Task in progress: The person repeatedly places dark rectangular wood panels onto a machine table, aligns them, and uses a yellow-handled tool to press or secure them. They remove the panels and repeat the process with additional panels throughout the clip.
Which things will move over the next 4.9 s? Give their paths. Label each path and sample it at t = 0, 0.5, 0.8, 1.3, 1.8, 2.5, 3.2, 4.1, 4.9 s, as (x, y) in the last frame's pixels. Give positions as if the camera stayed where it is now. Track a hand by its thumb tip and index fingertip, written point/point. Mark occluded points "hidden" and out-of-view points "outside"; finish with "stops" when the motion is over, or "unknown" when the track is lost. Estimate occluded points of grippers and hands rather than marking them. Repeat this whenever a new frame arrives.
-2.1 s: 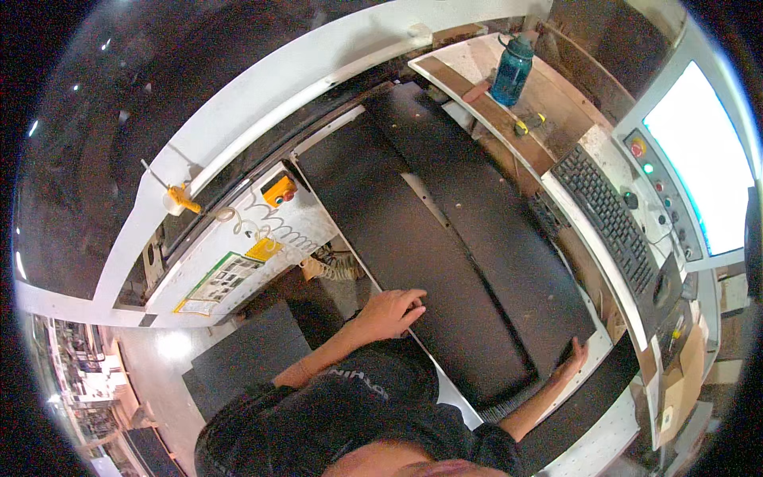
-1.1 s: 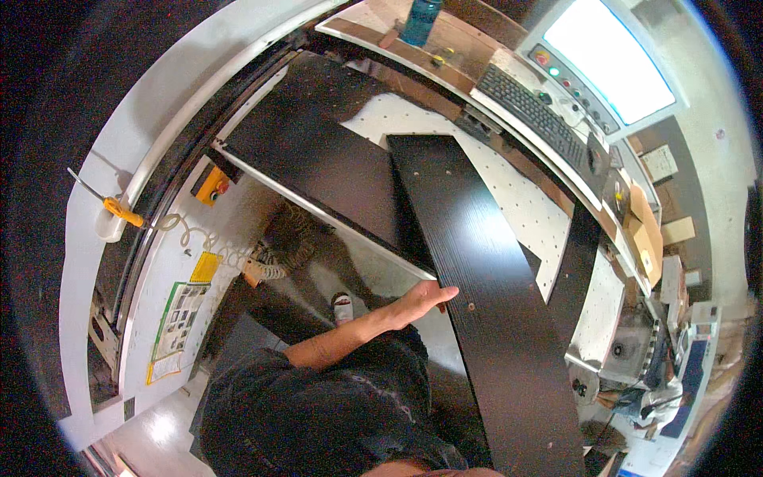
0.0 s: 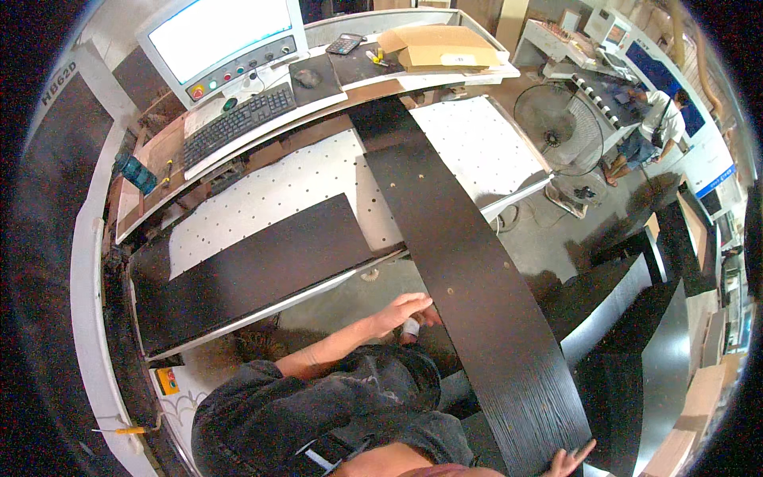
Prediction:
dark wood panel with drilled holes: (477, 272) (445, 217) (429, 196) (417, 189) (361, 169) stops
dark rectangular wood panel: (244, 277) (244, 277) (244, 277) (244, 277) (244, 277) (247, 274) (267, 288) (279, 301) (224, 300)
left hand: (430, 306)/(432, 316) (393, 381)/(411, 363) (392, 396)/(417, 370) (385, 392)/(400, 365) (388, 378)/(388, 353) (357, 423)/(362, 426) (277, 341)/(293, 332) (336, 338)/(352, 342) (255, 338)/(271, 330)
right hand: (565, 447)/(590, 437) (506, 361)/(529, 350) (491, 321)/(500, 313) (484, 300)/(496, 292) (479, 272)/(499, 255) (376, 267)/(382, 240) (397, 305)/(389, 282) (404, 313)/(378, 294) (392, 311)/(388, 286)

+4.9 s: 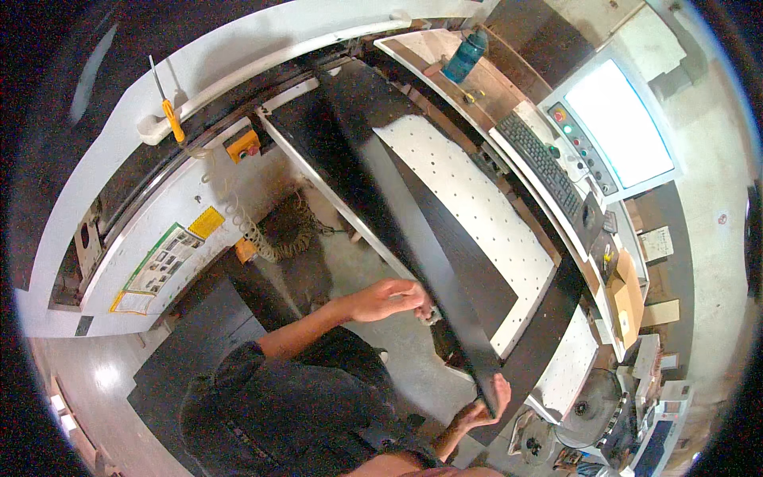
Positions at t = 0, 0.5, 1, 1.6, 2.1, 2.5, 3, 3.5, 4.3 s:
dark rectangular wood panel: (411, 227) (449, 224) (412, 201) (392, 159) (414, 145) (416, 147) (410, 147) (414, 142) (412, 132)
left hand: (420, 299)/(427, 307) (395, 251)/(398, 245) (387, 242)/(386, 240) (365, 164)/(343, 155) (363, 130)/(344, 110) (371, 132)/(351, 105) (353, 117)/(338, 97) (367, 116)/(347, 95) (368, 116)/(346, 96)
right hand: (488, 397)/(498, 382) (544, 394)/(527, 392) (490, 346)/(488, 348) (471, 243)/(469, 252) (477, 240)/(496, 235) (475, 239)/(492, 233) (462, 221)/(483, 213) (477, 220)/(489, 215) (470, 224)/(487, 216)

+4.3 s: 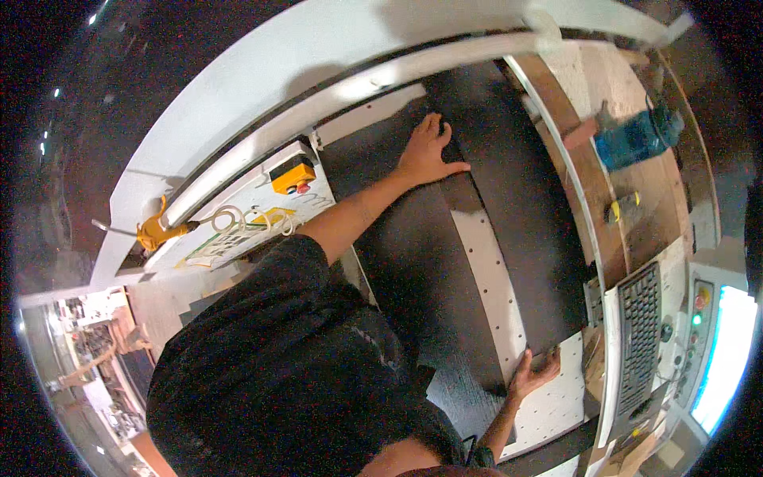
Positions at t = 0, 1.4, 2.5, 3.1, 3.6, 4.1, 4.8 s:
dark rectangular wood panel: (525, 203) (548, 190) hidden hidden hidden hidden hidden
dark rectangular wood panel: hidden hidden (274, 442) (274, 442) (274, 442) (290, 441) (289, 441)
left hand: (467, 168)/(446, 124) (330, 319)/(330, 309) (396, 392)/(401, 388) (411, 390)/(414, 387) (355, 434)/(357, 428) (334, 443)/(337, 436) (321, 448)/(329, 440)
right hand: (530, 350)/(553, 350) (564, 324)/(575, 324) (196, 181)/(194, 144) (239, 236)/(236, 200) (295, 381)/(285, 365) (315, 406)/(310, 400) (318, 412)/(316, 406)

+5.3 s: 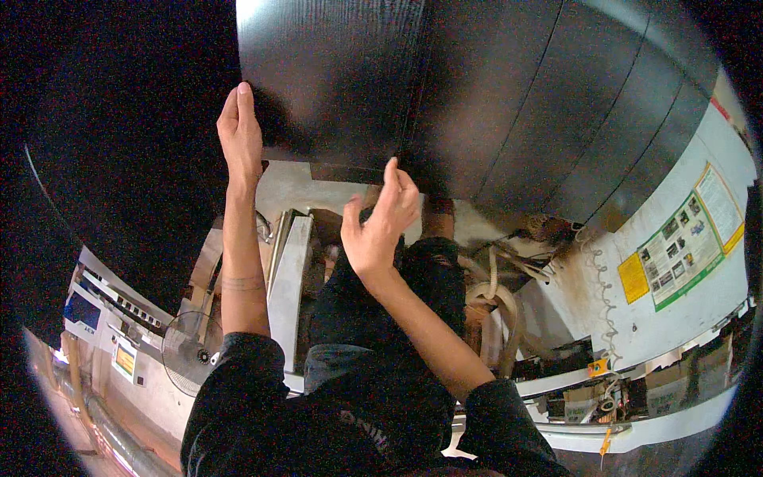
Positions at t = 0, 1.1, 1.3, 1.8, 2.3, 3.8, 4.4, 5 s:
dark rectangular wood panel: (331, 48) (318, 65) (314, 68) (307, 64) (311, 65) (377, 120) (386, 119) (406, 144)
left hand: (244, 87)/(256, 93) (239, 83)/(255, 85) (241, 82)/(257, 92) (242, 84)/(260, 87) (250, 101)/(251, 106) (308, 212)/(288, 181) (299, 200)/(289, 179) (263, 134)/(271, 125)
right hand: (360, 197)/(395, 161) (365, 172)/(400, 138) (375, 162)/(421, 130) (363, 153)/(407, 124) (356, 149)/(394, 116) (397, 219)/(416, 174) (402, 204)/(414, 171) (394, 203)/(406, 171)

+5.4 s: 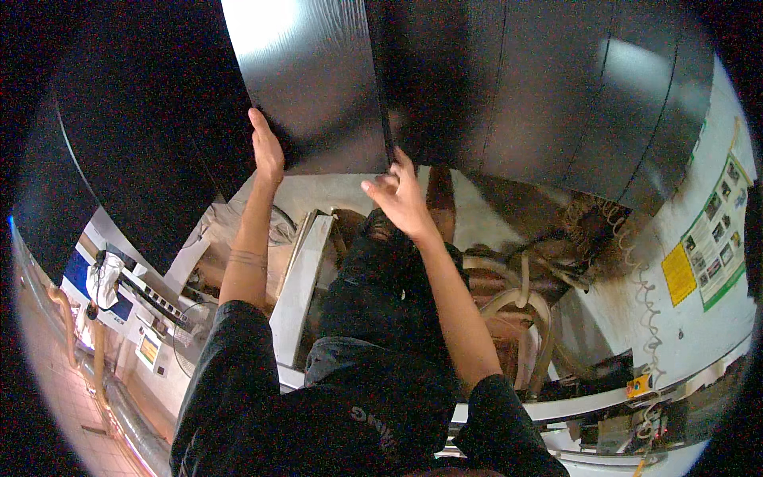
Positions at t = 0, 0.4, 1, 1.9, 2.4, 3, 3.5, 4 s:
dark rectangular wood panel: (304, 54) (359, 65) (431, 88) (399, 184) (467, 283) (490, 391) (461, 410) (463, 414)
left hand: (253, 113)/(272, 114) (335, 168)/(344, 164) (351, 107)/(360, 116) outside (349, 42)/(346, 44) (622, 184)/(596, 158) (595, 387)/(593, 360) (538, 411)/(541, 382)
right hand: (365, 185)/(393, 155) (410, 206)/(404, 203) (526, 248)/(508, 242) (472, 346)/(479, 336) (477, 425)/(496, 406) (408, 454)/(416, 447) (329, 407)/(326, 394) (309, 403)/(301, 380)

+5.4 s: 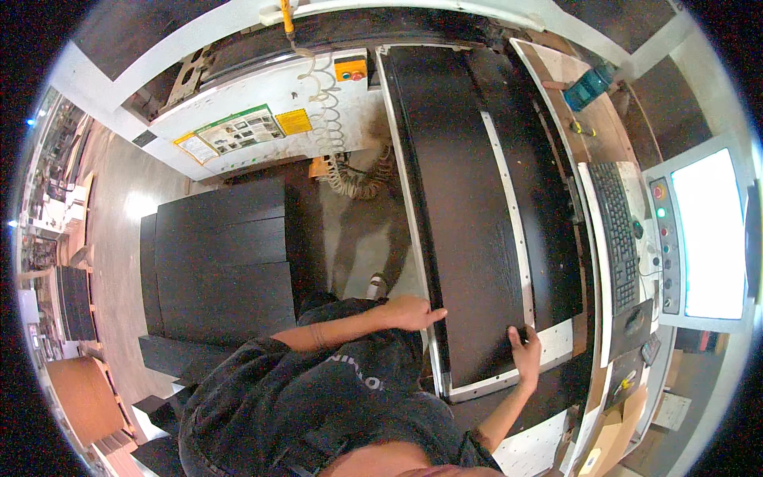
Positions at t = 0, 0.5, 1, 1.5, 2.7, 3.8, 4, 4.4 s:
dark rectangular wood panel: (463, 215) (462, 208) (454, 210) (450, 199) (451, 169) (449, 140) (464, 193) (441, 202)
yellow air blow gun: (287, 14) (287, 14) (287, 14) (287, 14) (287, 14) (287, 14) (287, 14) (271, 21)
left hand: (447, 312)/(417, 321) (454, 321)/(423, 330) (444, 320)/(415, 332) (440, 323)/(411, 330) (431, 201)/(410, 208) (399, 111)/(393, 108) (319, 29)/(304, 18) (284, 19)/(277, 15)
right hand: (517, 329)/(523, 330) (511, 297)/(518, 304) (500, 300)/(513, 306) (490, 263)/(509, 254) (481, 199)/(500, 195) (511, 246)/(533, 253) (507, 355)/(508, 379) (488, 388)/(471, 399)

